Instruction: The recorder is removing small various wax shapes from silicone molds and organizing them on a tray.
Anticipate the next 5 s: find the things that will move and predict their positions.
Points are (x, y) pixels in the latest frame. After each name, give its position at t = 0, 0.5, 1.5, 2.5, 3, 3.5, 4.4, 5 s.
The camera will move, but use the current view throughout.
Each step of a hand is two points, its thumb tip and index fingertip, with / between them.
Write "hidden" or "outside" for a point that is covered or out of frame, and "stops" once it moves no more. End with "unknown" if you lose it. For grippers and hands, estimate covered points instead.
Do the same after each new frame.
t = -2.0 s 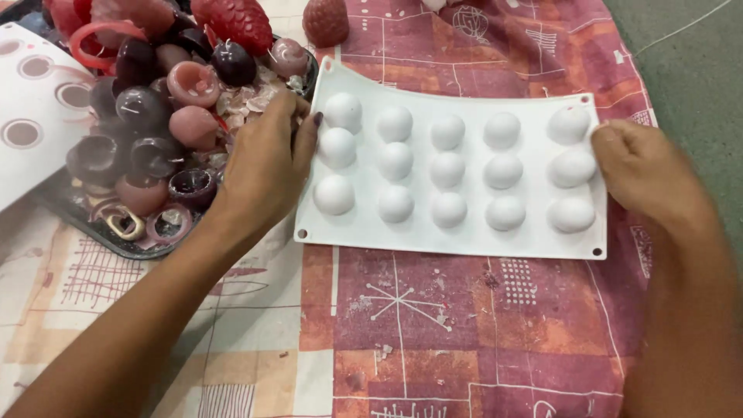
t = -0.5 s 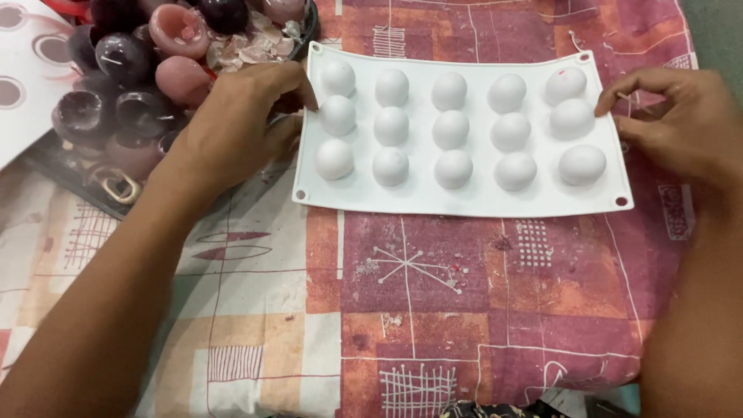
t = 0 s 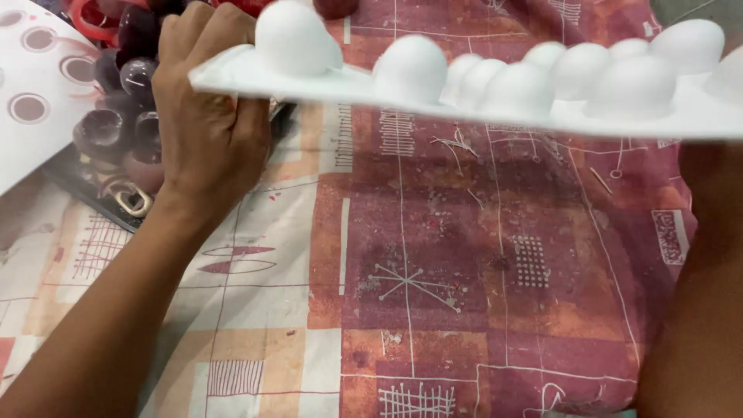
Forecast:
white silicone mold with brown wax fillings: (499, 87) (492, 95) (470, 123) (449, 112) (457, 109) (445, 108) (450, 108) (459, 110)
wooden toothpick: (600, 180) (610, 133) (630, 43) (336, 114) hidden hidden (326, 144) hidden
small brown wax ball: hidden (320, 143) (336, 172) (316, 152) stops
left hand: (265, 59)/(261, 62) (289, 53)/(295, 80) (326, 101)/(305, 158) (322, 102)/(320, 120) (342, 117)/(313, 150) (335, 110)/(320, 138) (335, 109)/(329, 133) (331, 105)/(334, 128)

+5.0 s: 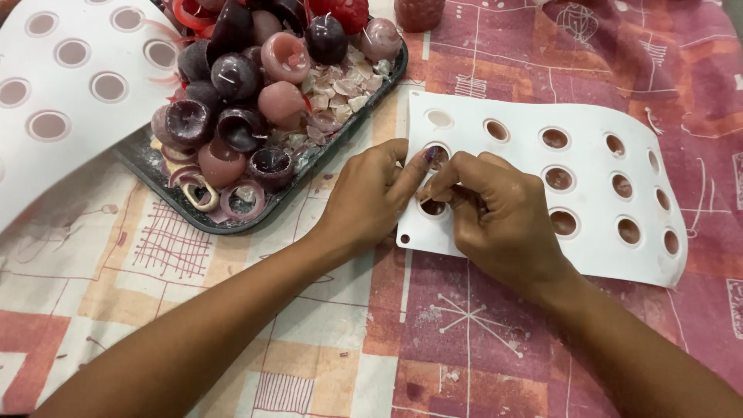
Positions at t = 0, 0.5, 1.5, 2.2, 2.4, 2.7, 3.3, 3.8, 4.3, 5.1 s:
white silicone mold with brown wax fillings: (551, 183) (553, 180) (564, 184) (566, 191) (565, 189) (564, 190) (562, 190) (560, 195) (563, 201) (563, 201)
small brown wax ball: (433, 204) (433, 204) hidden hidden hidden (436, 168) (450, 174) (433, 141) (413, 137) (329, 72)
left hand: (427, 157)/(418, 175) (429, 158)/(419, 180) (445, 255)/(455, 172) (438, 198)/(439, 166) (430, 187)/(434, 163) (425, 172)/(441, 144) (444, 178)/(450, 175) (417, 135)/(427, 147) (412, 134)/(420, 123) (323, 73)/(334, 40)
right hand: (461, 193)/(437, 191) (477, 184)/(459, 189) (473, 195)/(472, 195) (465, 204)/(477, 156) (465, 196)/(479, 183) (463, 196)/(465, 199) (432, 230)/(432, 219) (438, 267)/(428, 217) stops

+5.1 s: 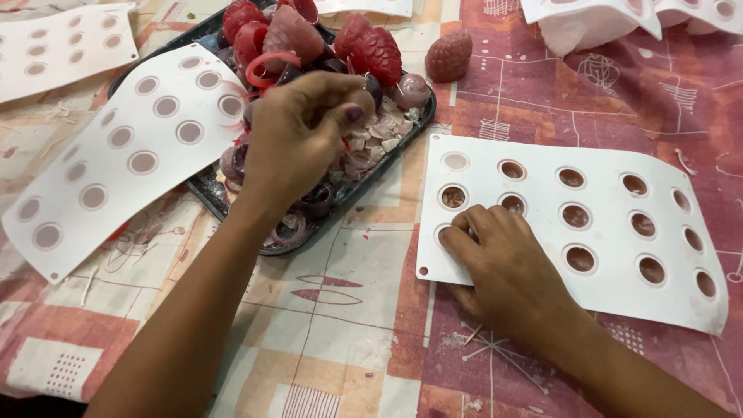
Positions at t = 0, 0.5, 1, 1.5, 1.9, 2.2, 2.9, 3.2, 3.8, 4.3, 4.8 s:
small brown wax ball: (358, 107) (358, 122) (358, 135) (358, 148) stops
left hand: (352, 108)/(361, 82) (360, 142)/(365, 123) (419, 170)/(414, 160) (437, 191)/(436, 162) (505, 300)/(527, 213) (488, 255)/(515, 227) (489, 250)/(524, 220) (495, 238)/(520, 222) (499, 247)/(514, 238) (498, 265)/(509, 260) (492, 268)/(503, 257)
right hand: (454, 284)/(444, 235) (452, 286)/(441, 234) (450, 281)/(443, 233) (548, 282)/(550, 232) (545, 304)/(528, 254) (545, 285)/(537, 237) (558, 263)/(552, 231) (546, 255)/(554, 239) (554, 257)/(558, 245) (544, 276)/(549, 247) (541, 300)/(541, 241)

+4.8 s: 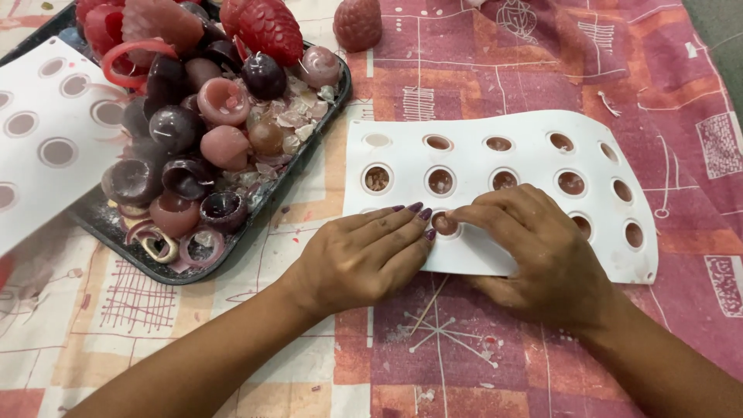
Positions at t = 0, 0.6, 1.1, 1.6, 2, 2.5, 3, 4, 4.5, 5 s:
left hand: (415, 250)/(424, 237) (416, 249)/(427, 234) (418, 249)/(427, 236) (418, 246)/(425, 238) (417, 249)/(426, 237) (418, 246)/(426, 243) (418, 247)/(426, 241) (422, 243)/(431, 233) (426, 237)/(430, 228) (420, 232)/(430, 222)
right hand: (473, 272)/(461, 213) (470, 272)/(454, 216) (478, 263)/(448, 215) (476, 264)/(456, 215) (473, 284)/(465, 216) (536, 227)/(520, 206) (532, 203)/(515, 205) (511, 213)/(507, 210) (494, 221)/(477, 213) (501, 207)/(513, 201)

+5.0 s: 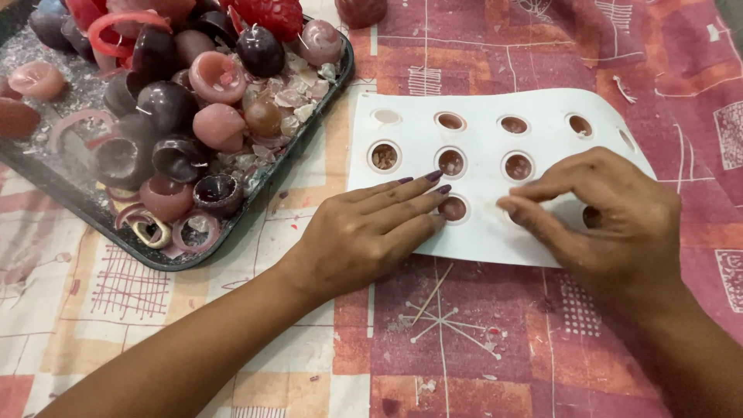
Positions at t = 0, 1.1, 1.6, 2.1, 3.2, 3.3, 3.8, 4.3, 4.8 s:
wooden toothpick: (432, 294) (485, 203) (480, 203) (477, 193) (475, 183) (472, 184) (477, 202) (469, 189) (474, 189)
left hand: (425, 224)/(435, 213) (431, 244)/(426, 242) (434, 241)/(428, 243) (425, 237)/(429, 187) (418, 214)/(429, 195) (421, 207)/(430, 195) (420, 205)/(428, 198) (428, 203)/(433, 153) (432, 213)/(435, 144)
right hand: (511, 199)/(523, 193) (496, 216)/(501, 200) (490, 220)/(491, 204) (469, 203)/(484, 195) (469, 189)/(464, 182) (468, 190)/(464, 183) (490, 199)/(475, 208) (466, 204)/(460, 210) (469, 198)/(481, 188)

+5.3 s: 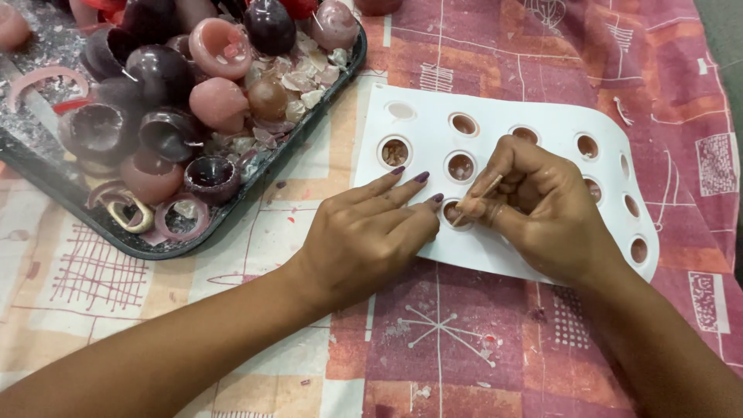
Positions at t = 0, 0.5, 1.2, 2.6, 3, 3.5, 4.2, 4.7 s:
wooden toothpick: (478, 199) (487, 196) (494, 162) (491, 179) (478, 155) (519, 168) (562, 220) hidden
left hand: (427, 215)/(422, 219) (432, 222)/(426, 223) (423, 212)/(433, 206) (419, 224)/(432, 213) (419, 222)/(431, 217) (418, 224)/(435, 216) (419, 247)/(442, 219) (420, 247)/(445, 216)
right hand: (469, 204)/(484, 198) (503, 187)/(507, 198) (490, 167)/(503, 165) (487, 184)/(494, 179) (474, 162)/(486, 152) (526, 165)/(548, 162) (564, 222)/(575, 211) (567, 215)/(559, 219)

